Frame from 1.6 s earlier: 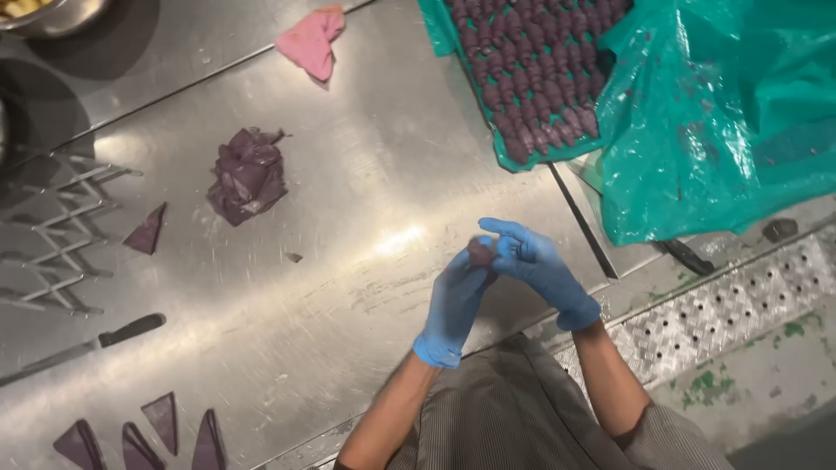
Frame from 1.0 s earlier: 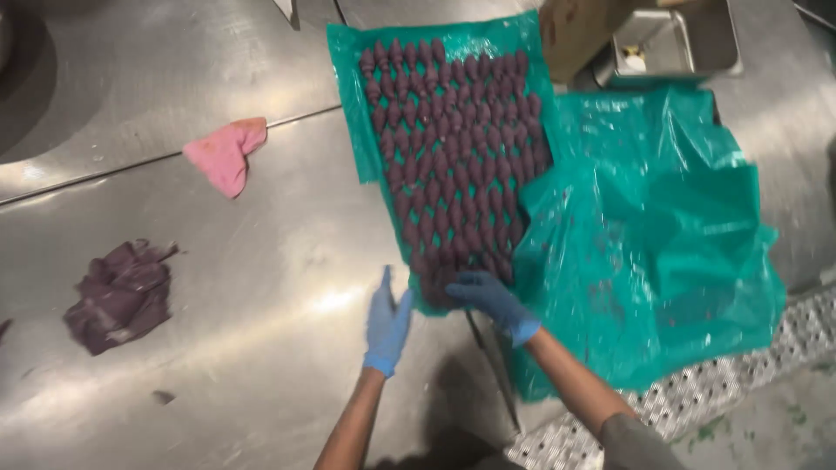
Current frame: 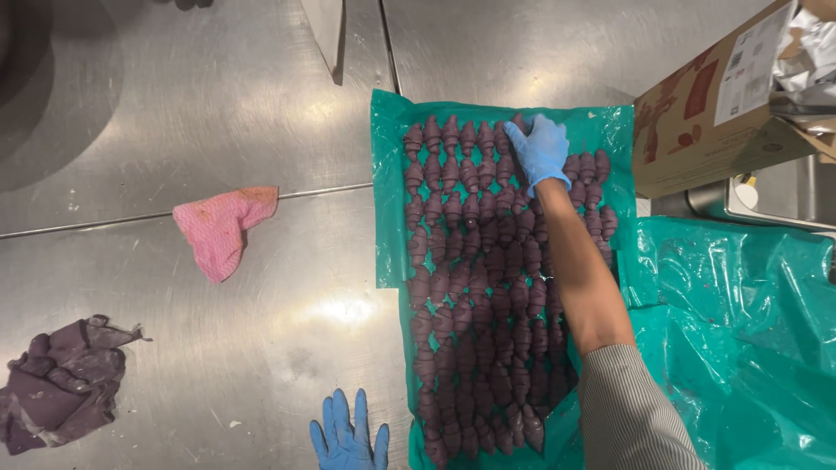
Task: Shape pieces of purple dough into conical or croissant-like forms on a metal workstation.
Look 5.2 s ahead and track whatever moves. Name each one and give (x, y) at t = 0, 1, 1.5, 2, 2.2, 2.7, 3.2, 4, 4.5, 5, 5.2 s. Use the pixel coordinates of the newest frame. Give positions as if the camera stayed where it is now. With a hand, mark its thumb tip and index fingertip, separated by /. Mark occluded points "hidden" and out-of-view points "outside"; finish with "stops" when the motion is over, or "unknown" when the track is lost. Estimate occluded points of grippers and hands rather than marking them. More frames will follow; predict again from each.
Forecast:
purple dough croissant: (519, 131) hidden hidden outside outside outside outside hidden hidden hidden hidden
left hand: (382, 426)/(358, 393) outside outside outside outside outside outside outside outside outside outside
right hand: (508, 126)/(527, 127) (362, 427)/(359, 419) outside outside outside outside outside outside outside (304, 451)/(300, 450) (292, 414)/(291, 415)

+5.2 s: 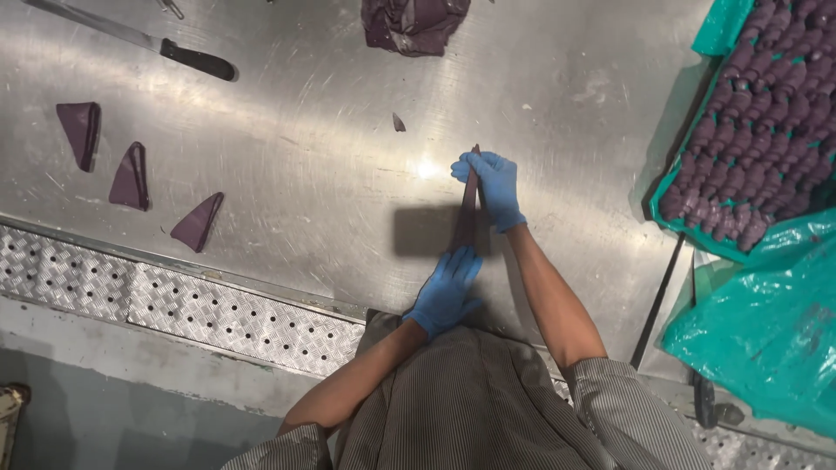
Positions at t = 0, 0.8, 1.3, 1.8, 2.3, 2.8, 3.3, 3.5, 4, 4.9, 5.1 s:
purple dough piece: (468, 211) (468, 232) (464, 236) (468, 236) stops
left hand: (481, 303)/(477, 259) (448, 278)/(445, 250) (434, 267)/(446, 256) (456, 257)/(456, 240) (452, 276)/(454, 262) (463, 265)/(458, 248) (455, 269)/(461, 260) (455, 267)/(462, 253) (459, 266)/(462, 248) (462, 262)/(463, 241) (462, 262)/(466, 238)
right hand: (469, 156)/(462, 159) (477, 282)/(484, 256) (478, 273)/(478, 261) (473, 261)/(480, 250) (473, 279)/(483, 266) (472, 265)/(485, 253) (478, 267)/(475, 253) (475, 270)/(476, 256) (474, 266)/(475, 249) stops

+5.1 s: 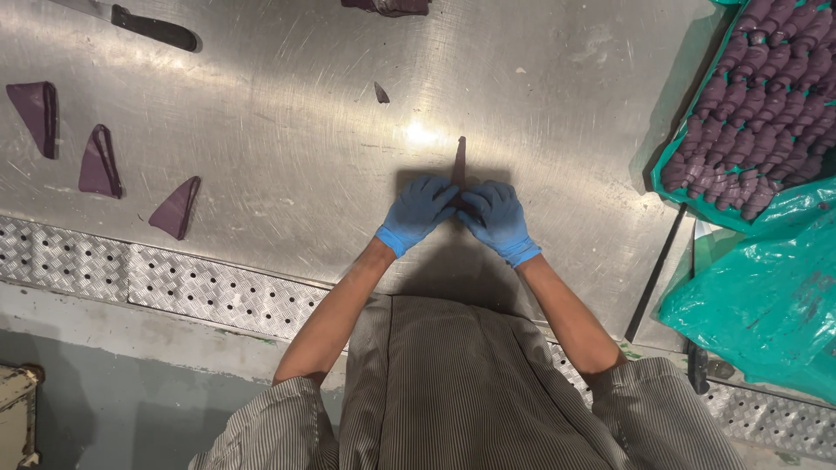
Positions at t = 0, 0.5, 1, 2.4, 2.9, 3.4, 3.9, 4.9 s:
purple dough piece: (457, 192) (465, 190) (524, 195) (440, 210) (433, 177) (483, 157) (678, 121) outside
left hand: (452, 213)/(455, 187) (466, 200)/(470, 178) (500, 200)/(512, 181) (440, 213)/(466, 186) (436, 191)/(458, 176) (475, 168)/(500, 143) (625, 129)/(649, 114) (564, 68)/(535, 23)
right hand: (460, 212)/(466, 194) (480, 194)/(489, 167) (519, 202)/(518, 152) (467, 211)/(475, 152) (464, 181)/(483, 128) (504, 172)/(532, 121) (641, 146)/(663, 102) outside

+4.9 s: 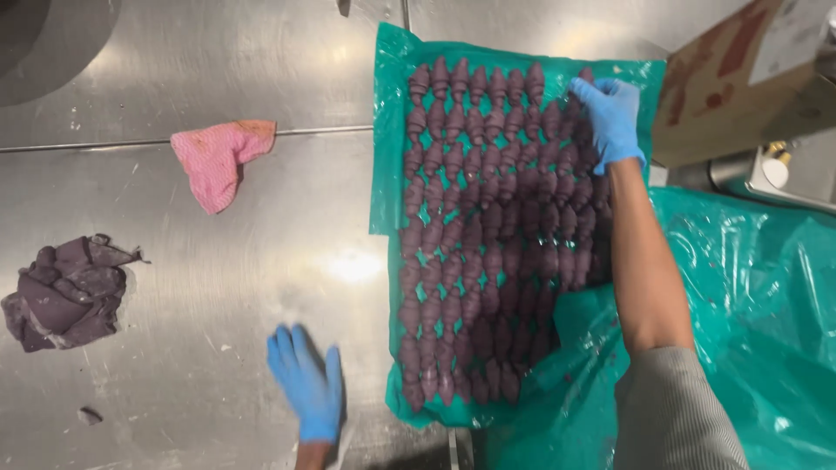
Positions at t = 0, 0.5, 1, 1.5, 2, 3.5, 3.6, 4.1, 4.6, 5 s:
purple dough piece: (585, 84) (563, 83) (484, 75) hidden hidden hidden hidden hidden hidden hidden
purple dough triangle: outside outside outside outside outside outside outside outside outside (363, 467)
left hand: (336, 348)/(294, 327) (347, 385)/(312, 360) (341, 362)/(343, 365) outside (161, 451)/(150, 465) outside outside outside outside outside
right hand: (573, 82)/(579, 97) (557, 75)/(573, 91) (451, 196)/(451, 198) (359, 343)/(356, 339) (310, 386)/(308, 379) outside outside outside outside (384, 455)/(389, 440)

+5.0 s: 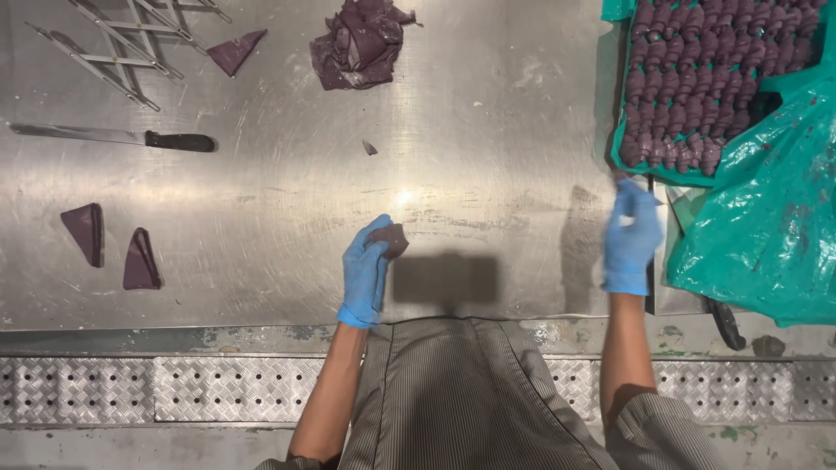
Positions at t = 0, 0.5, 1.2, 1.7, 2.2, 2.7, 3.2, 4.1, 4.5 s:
purple dough triangle: (389, 240) (447, 243) (443, 231) (440, 248) (440, 257) (446, 248) (439, 240) (432, 241) (436, 233)
purple dough triangle: (624, 180) (552, 219) stops
left hand: (384, 245)/(387, 221) (433, 249)/(432, 226) (439, 258)/(438, 244) (434, 269)/(431, 250) (434, 282)/(430, 262) (434, 284)/(440, 262) (458, 297)/(456, 268) (465, 299)/(449, 263) (465, 300)/(450, 263)
right hand: (623, 190)/(625, 180) (466, 233)/(435, 234) (451, 248)/(446, 235) (458, 265)/(452, 249) (455, 281)/(454, 271) (467, 285)/(466, 262) (435, 244)/(447, 240) (435, 241)/(433, 228) (436, 209)/(439, 189)

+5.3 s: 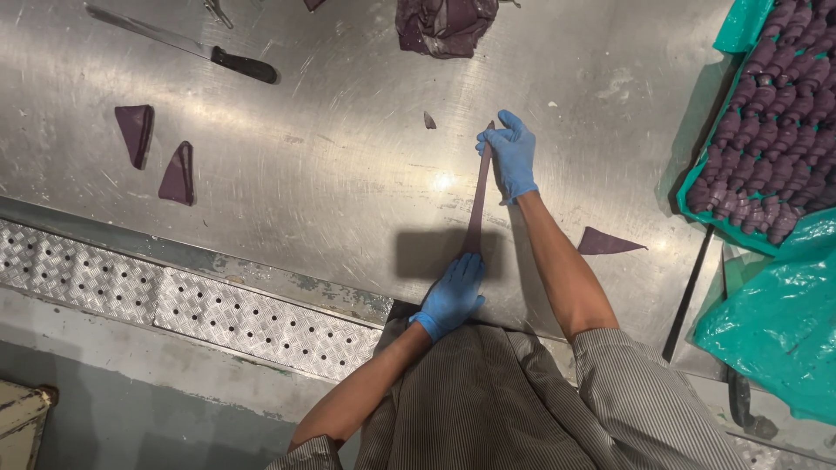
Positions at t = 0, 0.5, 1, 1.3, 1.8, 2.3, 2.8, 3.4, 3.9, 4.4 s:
purple dough triangle: (478, 206) (481, 242) (477, 252) (479, 248) stops
left hand: (483, 301)/(480, 264) (452, 282)/(454, 262) (446, 282)/(456, 274) (449, 276)/(461, 270) (459, 267)/(459, 252) (464, 277)/(460, 267) (467, 266)/(466, 252) (466, 273)/(470, 251) (464, 271)/(467, 249) (466, 264)/(469, 245)
right hand: (489, 132)/(501, 111) (507, 242)/(514, 222) (485, 295)/(493, 279) (484, 288)/(489, 277) (487, 279)/(493, 270) (474, 283)/(488, 272) (473, 284)/(481, 268) (478, 276)/(479, 263) (477, 272)/(480, 253) (475, 268)/(482, 247)

